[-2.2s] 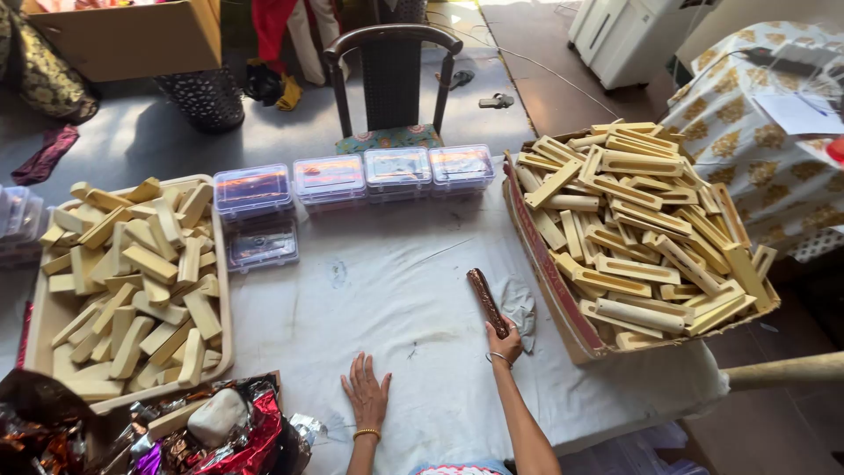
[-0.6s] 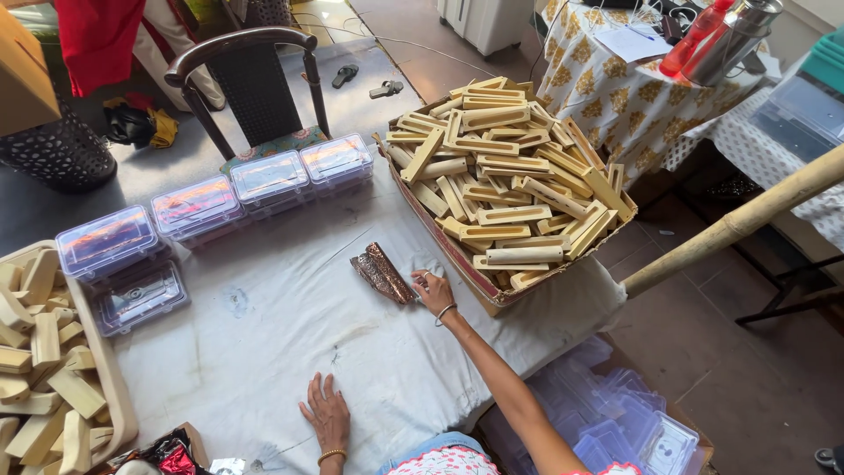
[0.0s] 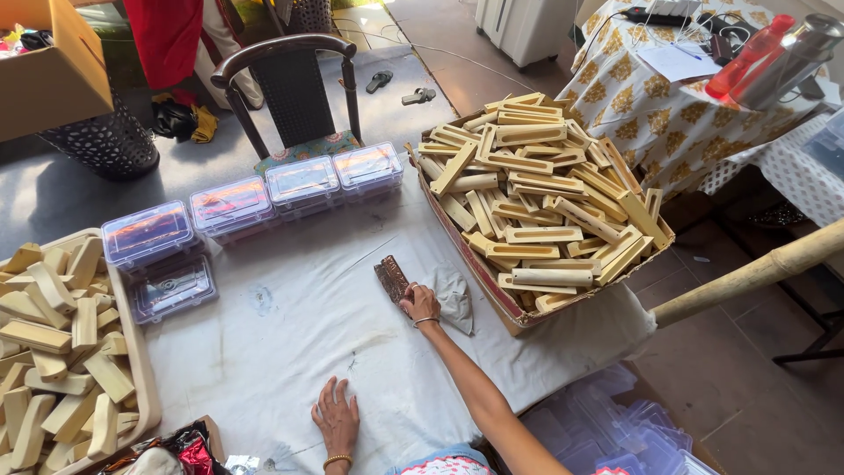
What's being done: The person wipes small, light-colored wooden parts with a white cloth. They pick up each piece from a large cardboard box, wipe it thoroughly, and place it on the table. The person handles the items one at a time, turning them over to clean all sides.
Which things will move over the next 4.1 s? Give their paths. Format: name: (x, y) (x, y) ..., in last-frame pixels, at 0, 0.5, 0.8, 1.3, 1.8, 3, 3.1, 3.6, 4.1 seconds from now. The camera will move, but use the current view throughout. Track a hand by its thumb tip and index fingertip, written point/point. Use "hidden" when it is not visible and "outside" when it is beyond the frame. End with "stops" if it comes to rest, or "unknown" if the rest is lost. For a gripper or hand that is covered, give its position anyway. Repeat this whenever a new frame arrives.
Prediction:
dark brown shiny folded sheet: (394, 281) (389, 285) (406, 272) (408, 272) (419, 285) stops
light grooved wooden piece: hidden hidden hidden hidden hidden (368, 395) (372, 408) (384, 325) (379, 329)
left hand: (354, 398)/(345, 380) (353, 398)/(346, 368) (354, 401)/(345, 373) (355, 403)/(347, 375) (356, 398)/(349, 370) (349, 392)/(366, 384) (358, 401)/(361, 392) (355, 408)/(357, 400) (352, 407)/(351, 401)
right hand: (401, 301)/(408, 291) (394, 309)/(404, 292) (409, 298)/(420, 280) (411, 287)/(423, 270) (517, 191)/(526, 178) (373, 407)/(371, 403) (373, 409)/(371, 394) (401, 340)/(390, 334) (463, 320)/(464, 315)

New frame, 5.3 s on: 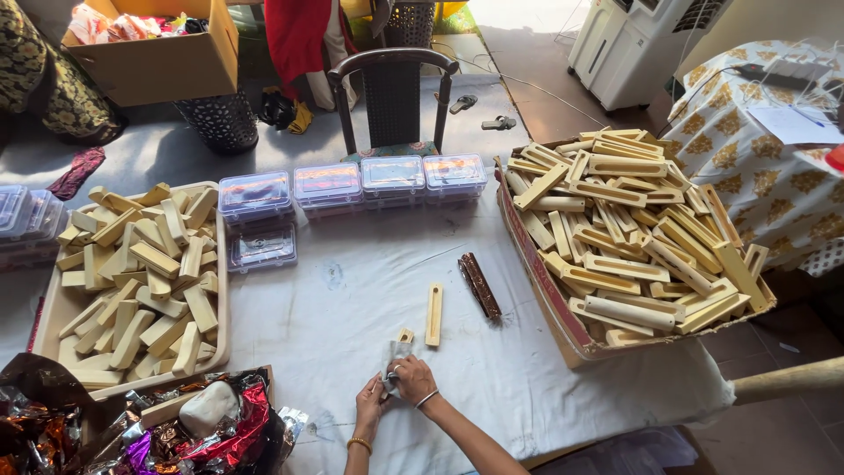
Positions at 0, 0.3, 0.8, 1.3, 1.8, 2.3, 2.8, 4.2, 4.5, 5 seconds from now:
white wiping cloth: (398, 358) (419, 338) (432, 350) (396, 362) (393, 364) (396, 362) (402, 354) (408, 363) (411, 357) (431, 340)
right hand: (395, 376)/(389, 369) (410, 354)/(409, 351) (429, 354)/(426, 347) (393, 380)/(390, 370) (382, 386)/(383, 377) (386, 386)/(390, 378) (388, 379)/(393, 371) (394, 386)/(396, 371) (398, 379)/(399, 369) (421, 357)/(419, 348)

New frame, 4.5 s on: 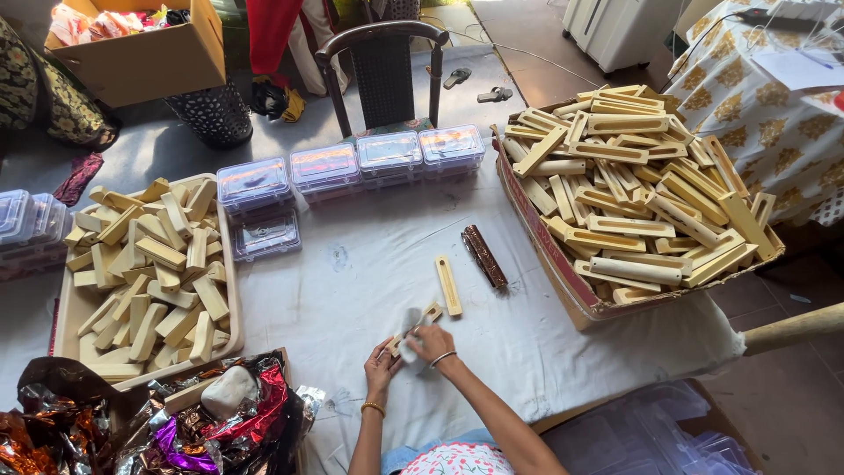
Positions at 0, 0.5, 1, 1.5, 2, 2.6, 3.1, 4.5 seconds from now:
white wiping cloth: (413, 330) (431, 313) (418, 314) (409, 325) (389, 320) (379, 324) (389, 319) (382, 327)
right hand: (401, 353)/(402, 342) (423, 330)/(421, 322) (414, 340)/(411, 321) (408, 347)/(401, 334) (398, 333)/(386, 323) (383, 339)/(377, 332) (399, 331)/(394, 319) (391, 337)/(380, 332)

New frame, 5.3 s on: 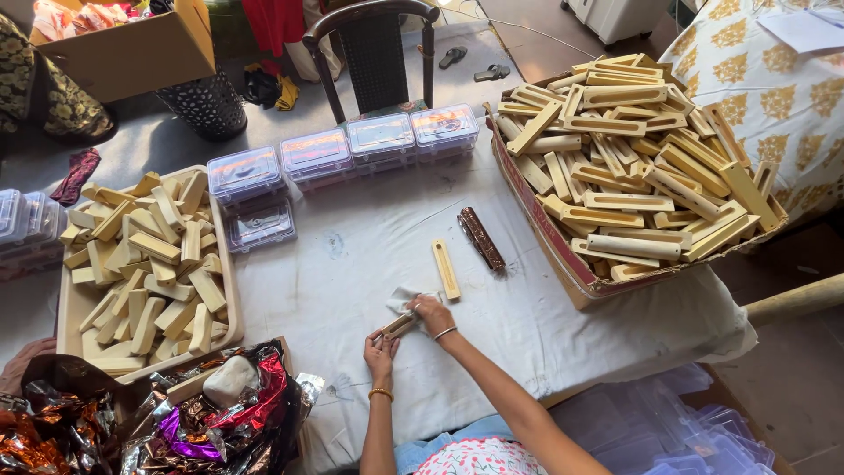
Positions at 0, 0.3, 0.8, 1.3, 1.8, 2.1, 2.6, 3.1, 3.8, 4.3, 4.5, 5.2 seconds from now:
white wiping cloth: (404, 302) (422, 298) (394, 310) (432, 336) (392, 333) (421, 319) (427, 316) (420, 313) (439, 313) (430, 314) (428, 293) (425, 294)
light grooved wooden piece: (402, 325) (406, 320) (413, 319) (406, 322) (415, 317) (411, 322) (419, 315) (414, 319) (415, 315) (413, 322) stops
right hand: (418, 309)/(406, 306) (423, 304)/(418, 299) (414, 324)/(392, 310) (426, 324)/(422, 306) (403, 338)/(395, 326) (427, 318)/(423, 313) (403, 328)/(402, 326) (423, 321)/(419, 313) (421, 327)/(415, 312) (437, 312)/(431, 305) (426, 302)/(426, 289) (412, 323)/(419, 285)

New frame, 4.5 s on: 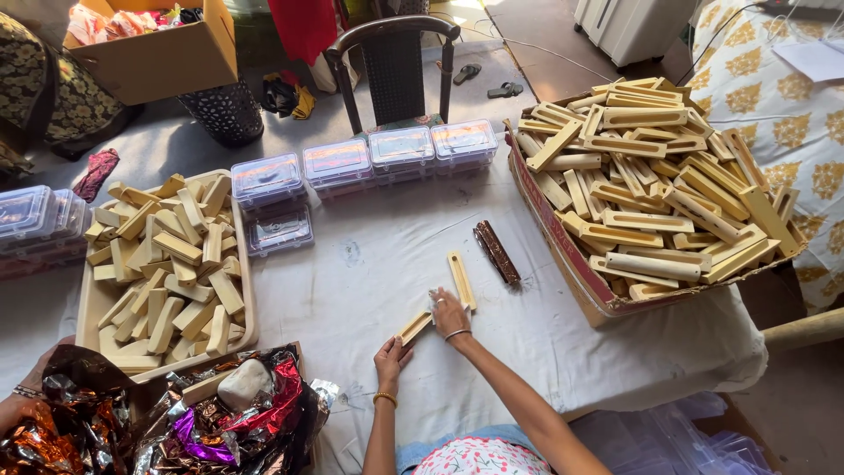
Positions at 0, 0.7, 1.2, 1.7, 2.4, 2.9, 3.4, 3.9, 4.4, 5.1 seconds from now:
white wiping cloth: (437, 298) (434, 299) (396, 340) (419, 319) (412, 336) (429, 318) (397, 336) (418, 337) (443, 322) (429, 318)
left hand: (398, 334)/(402, 333) (392, 334)/(402, 331) (382, 332)/(396, 331) (409, 342)/(404, 330) (386, 333)/(398, 331) (389, 335)/(400, 333) (378, 336)/(394, 336) (373, 338)/(397, 333) (386, 335)/(402, 334) (405, 341)/(401, 331)
right hand: (434, 307)/(434, 294) (420, 328)/(428, 290) (393, 357)/(388, 327) (408, 319)/(416, 309) (420, 333)/(410, 312) (428, 322)/(415, 306) (413, 344)/(392, 323) (413, 350)/(394, 322) (431, 333)/(416, 305) (418, 314)/(418, 306)

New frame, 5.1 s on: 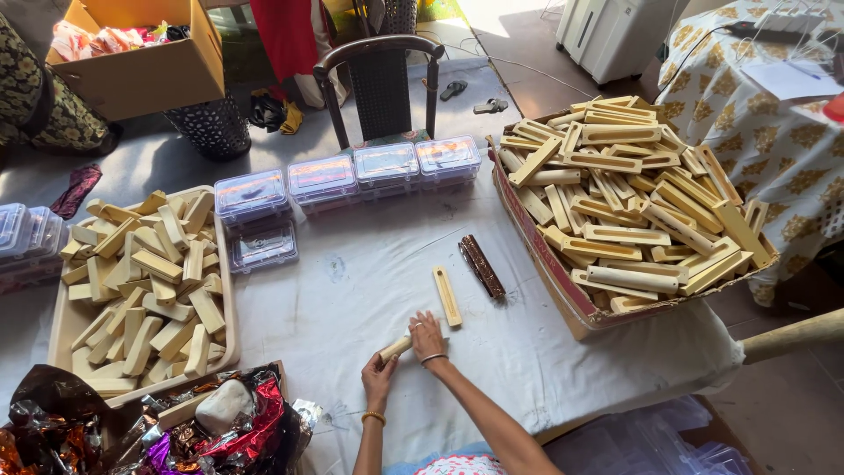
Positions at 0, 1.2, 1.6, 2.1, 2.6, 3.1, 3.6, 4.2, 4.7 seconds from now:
white wiping cloth: (421, 330) (395, 351) (389, 352) (416, 327) (404, 350) (390, 357) (419, 334) (432, 313) (428, 313)
left hand: (396, 354)/(393, 344) (394, 352)/(393, 345) (394, 356)/(392, 346) (392, 349)/(395, 345) (382, 341)/(397, 359) (364, 343)/(391, 358) (398, 347)/(408, 362) (420, 342)/(403, 355) (397, 334)/(401, 349)
right hand: (409, 326)/(410, 317) (405, 348)/(387, 336) (398, 348)/(384, 337) (434, 333)/(411, 309) (413, 345)/(391, 336) (397, 364)/(381, 349) (426, 336)/(419, 319) (436, 306)/(436, 303) (438, 307)/(439, 314)

